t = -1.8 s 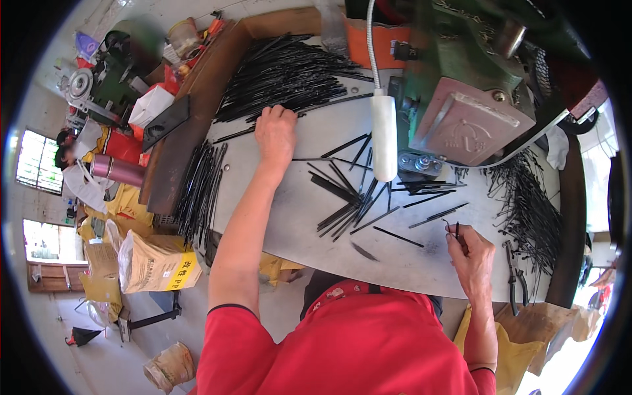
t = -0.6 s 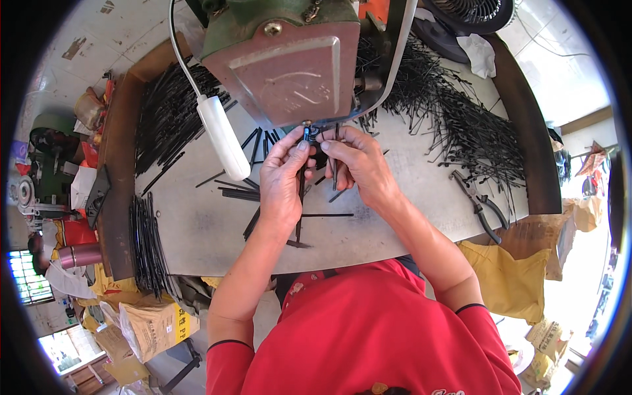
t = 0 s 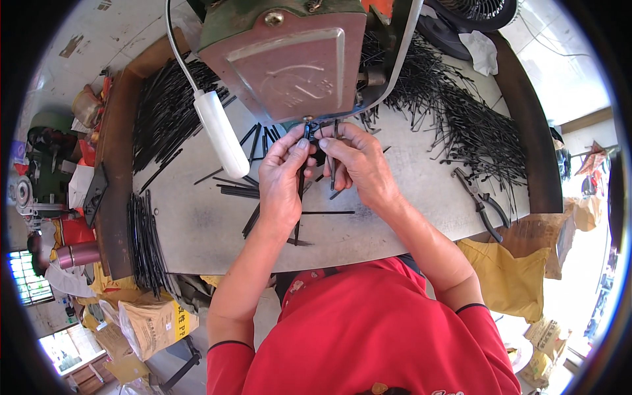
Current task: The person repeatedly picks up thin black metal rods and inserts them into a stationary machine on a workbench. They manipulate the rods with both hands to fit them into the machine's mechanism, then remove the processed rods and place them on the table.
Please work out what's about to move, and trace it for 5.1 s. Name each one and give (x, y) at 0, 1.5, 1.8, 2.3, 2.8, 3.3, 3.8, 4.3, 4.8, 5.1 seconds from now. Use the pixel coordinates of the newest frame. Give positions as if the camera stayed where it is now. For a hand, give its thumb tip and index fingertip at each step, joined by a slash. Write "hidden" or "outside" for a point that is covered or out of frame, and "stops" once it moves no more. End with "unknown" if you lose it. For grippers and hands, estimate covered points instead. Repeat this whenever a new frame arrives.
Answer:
long black channel rod: (300, 186) (306, 186) (306, 187) (286, 193) (311, 217) (311, 177) (294, 143) (283, 139) (280, 138) (287, 126)
short black metal rod: (334, 158) (330, 158) (328, 158) (336, 156) (320, 163) (329, 163) (348, 132) (350, 126) (351, 125) (350, 120)
left hand: (305, 142)/(305, 130) (308, 144)/(307, 130) (310, 142)/(309, 128) (304, 139)/(300, 128) (306, 181)/(301, 165) (303, 195)/(297, 173) (278, 145)/(270, 144) (281, 136)/(274, 137) (283, 132)/(278, 133) (282, 128)/(269, 124)
right hand: (327, 141)/(320, 141) (325, 144)/(320, 145) (324, 143)/(320, 147) (326, 140)/(325, 145) (312, 157)/(311, 150) (323, 172)/(321, 166) (359, 126)/(352, 126) (363, 121)/(353, 121) (360, 117)/(351, 121) (365, 103)/(354, 105)

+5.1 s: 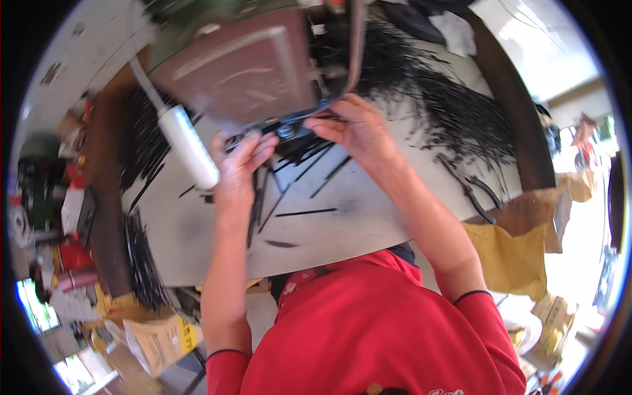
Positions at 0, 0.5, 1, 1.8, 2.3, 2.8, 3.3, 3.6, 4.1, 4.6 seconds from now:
long black channel rod: (259, 131) (220, 184) (270, 209) (276, 191) (278, 191) (288, 198) (296, 195) (294, 185) (294, 184) (288, 189)
short black metal rod: (321, 117) (224, 181) (284, 224) (285, 197) (286, 198) (298, 202) (314, 202) (314, 190) (312, 191) (306, 197)
thin black wire rib: hidden hidden hidden (327, 192) (334, 188) (333, 190) (336, 190) (337, 179) stops
left hand: (253, 134)/(241, 131) (200, 147)/(207, 142) (251, 151)/(255, 148) (280, 133)/(280, 129) (281, 130)/(280, 129) (288, 154)/(284, 154) (294, 149)/(283, 156) (290, 140)/(278, 146) (289, 141)/(276, 149) (287, 140)/(273, 148)
right hand: (334, 97)/(323, 102) (447, 137)/(446, 130) (424, 131)/(416, 117) (296, 134)/(295, 139) (294, 133)/(290, 136) (301, 141)/(299, 147) (308, 148)/(300, 151) (304, 134)/(297, 141) (302, 136)/(294, 142) (300, 135)/(295, 147)

